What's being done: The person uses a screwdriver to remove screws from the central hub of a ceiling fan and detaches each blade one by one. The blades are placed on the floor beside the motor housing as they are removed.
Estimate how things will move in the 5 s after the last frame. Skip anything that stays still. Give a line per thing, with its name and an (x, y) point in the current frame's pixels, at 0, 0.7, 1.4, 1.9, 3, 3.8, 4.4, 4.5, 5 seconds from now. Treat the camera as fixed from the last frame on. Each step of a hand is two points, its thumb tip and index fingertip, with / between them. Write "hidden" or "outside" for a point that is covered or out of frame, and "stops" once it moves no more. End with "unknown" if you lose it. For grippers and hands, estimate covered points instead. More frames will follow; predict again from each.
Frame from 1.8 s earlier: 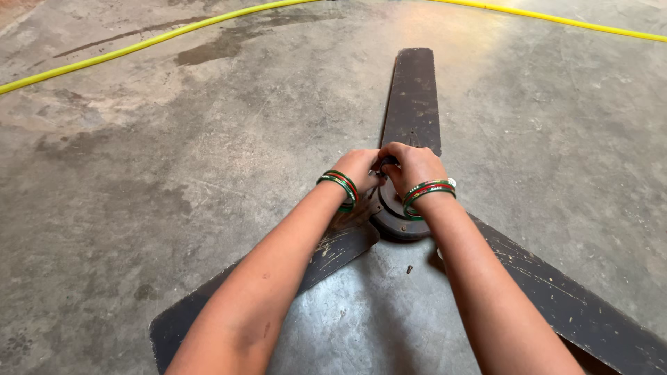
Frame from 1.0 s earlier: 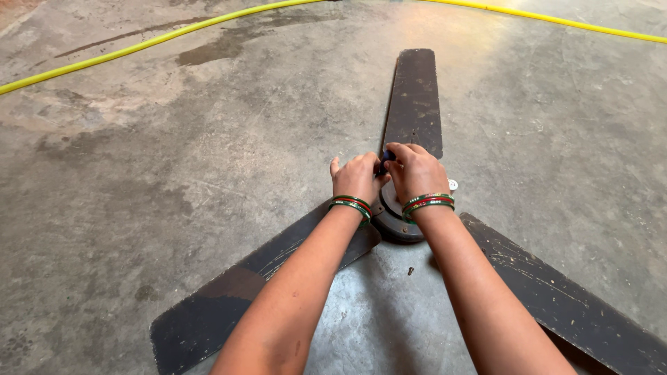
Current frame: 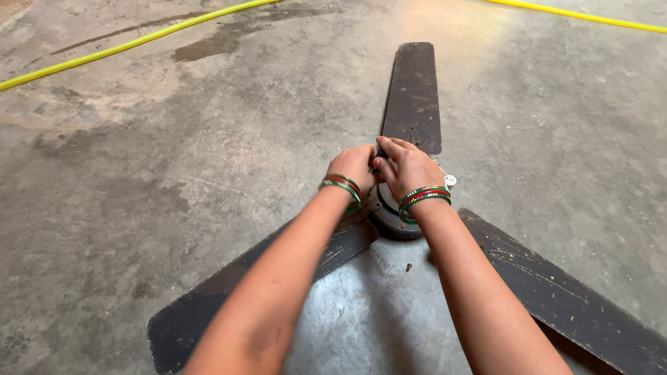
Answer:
left hand: (380, 171)/(369, 165) (375, 173)/(370, 167) (388, 171)/(380, 165) (376, 168)/(385, 158) (381, 169)/(381, 160) (381, 173)/(373, 170) (376, 168)/(376, 163) (375, 165)/(375, 166) (380, 183)/(381, 175)
right hand: (379, 159)/(378, 138) (381, 158)/(373, 141) (386, 158)/(379, 147) (393, 156)/(382, 140) (381, 152)/(382, 131) (384, 156)/(392, 150) (375, 162)/(385, 153) (374, 163)/(385, 154) (379, 165)/(397, 168)

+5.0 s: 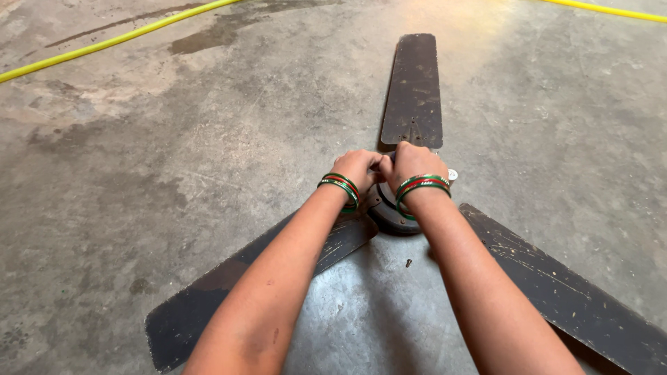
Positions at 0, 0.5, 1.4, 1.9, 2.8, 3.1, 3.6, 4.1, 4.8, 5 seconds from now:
blue-handled screwdriver: (379, 167) (381, 169) (374, 172) (370, 169) (363, 165) (356, 160) (370, 165) (369, 161) (376, 156) (375, 153)
left hand: (384, 177)/(385, 169) (388, 182)/(380, 172) (376, 181)/(378, 172) (372, 203)/(364, 184) (376, 193)/(370, 188) (376, 195)/(369, 186) (376, 196)/(368, 188) (377, 197)/(369, 189) (380, 173)/(383, 169) (374, 176)/(379, 173)
right hand: (383, 159)/(402, 162) (378, 164)/(399, 172) (385, 177)/(392, 172) (387, 172)/(394, 170) (367, 164)/(389, 159) (372, 164)/(383, 152) (379, 166)/(404, 163) (391, 165)/(385, 158) (380, 133)/(391, 136) (376, 139)/(385, 123)

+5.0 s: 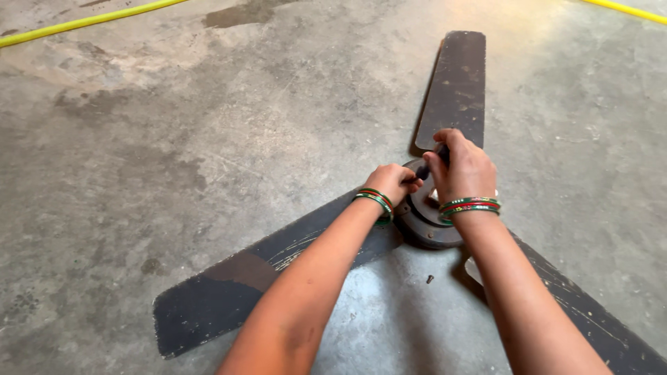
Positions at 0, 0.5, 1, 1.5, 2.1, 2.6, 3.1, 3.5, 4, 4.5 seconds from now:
blue-handled screwdriver: (424, 170) (414, 172) (421, 171) (402, 197) (426, 314) stops
left hand: (412, 187)/(417, 184) (404, 182)/(414, 175) (417, 183)/(420, 176) (398, 211)/(401, 215) (421, 311)/(414, 304) (411, 241)/(401, 205) (412, 253)/(397, 220) (410, 250)/(400, 215) (408, 248)/(402, 212) (406, 245)/(403, 209)
right hand: (428, 154)/(440, 138) (430, 171)/(437, 142) (427, 161)/(445, 137) (431, 199)/(441, 164) (437, 328)/(443, 320) (417, 191)/(417, 192) (401, 194)/(406, 191) (404, 198)/(408, 193) (407, 199)/(402, 196) (415, 189)/(415, 182)

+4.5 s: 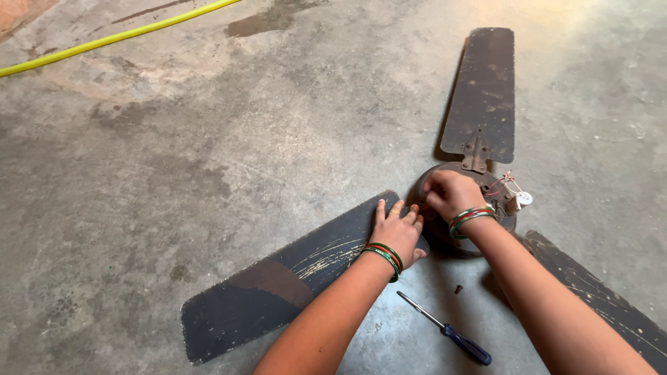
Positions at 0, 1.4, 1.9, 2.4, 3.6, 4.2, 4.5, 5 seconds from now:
scratched fan blade with brown patch: (303, 272) (303, 272) (303, 272) (303, 272) (303, 272) (302, 269) (287, 179) (329, 101)
small rusty screw: (425, 194) (457, 295) (454, 270) (450, 244) hidden hidden hidden hidden
left hand: (422, 255)/(419, 217) (440, 306)/(444, 289) (440, 268)/(440, 266) (426, 200)/(422, 197) (429, 264)/(419, 234) (373, 302)/(384, 214) (362, 216)/(407, 205) (354, 186)/(374, 156)
right hand: (431, 196)/(432, 189) (462, 307)/(456, 288) (457, 283)/(458, 272) (446, 246)/(447, 242) (452, 278)/(446, 278) (439, 244)/(428, 251) (434, 248)/(424, 245) (387, 205)/(381, 197)

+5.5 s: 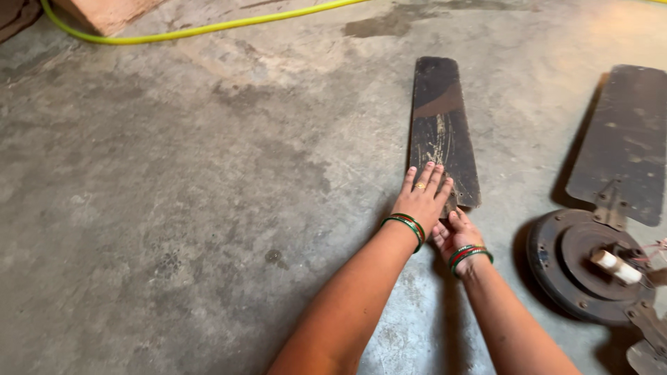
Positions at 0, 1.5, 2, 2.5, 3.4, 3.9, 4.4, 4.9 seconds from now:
blue-handled screwdriver: (506, 365) (506, 365) (506, 365) (506, 365) (506, 365) (503, 357) (582, 338) (661, 318)
left hand: (438, 220)/(449, 176) (470, 228)/(484, 186) (559, 265)/(580, 218) (519, 301)/(561, 267) (514, 331)/(523, 326) (514, 332)/(518, 325) (566, 327)/(573, 322) (570, 347)/(591, 317)
right hand: (453, 214)/(450, 205) (490, 226)/(520, 189) (566, 268)/(601, 224) (616, 316)/outside (569, 360)/(572, 335) outside outside/(633, 372) outside

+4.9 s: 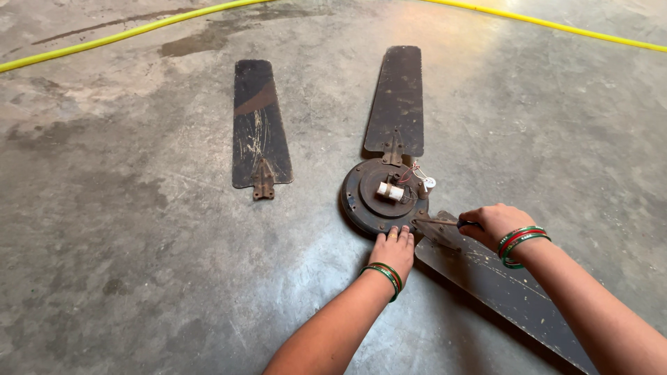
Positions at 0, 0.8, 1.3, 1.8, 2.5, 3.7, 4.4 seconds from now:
blue-handled screwdriver: (459, 223) (457, 224) (454, 225) (441, 215) (441, 224) (457, 209) (448, 214)
right hand: (463, 229)/(462, 224) (457, 224)/(463, 228) (452, 225)/(463, 237) (444, 220)/(448, 227) (441, 232)/(449, 233) (461, 219)/(466, 209) (458, 227)/(465, 228)

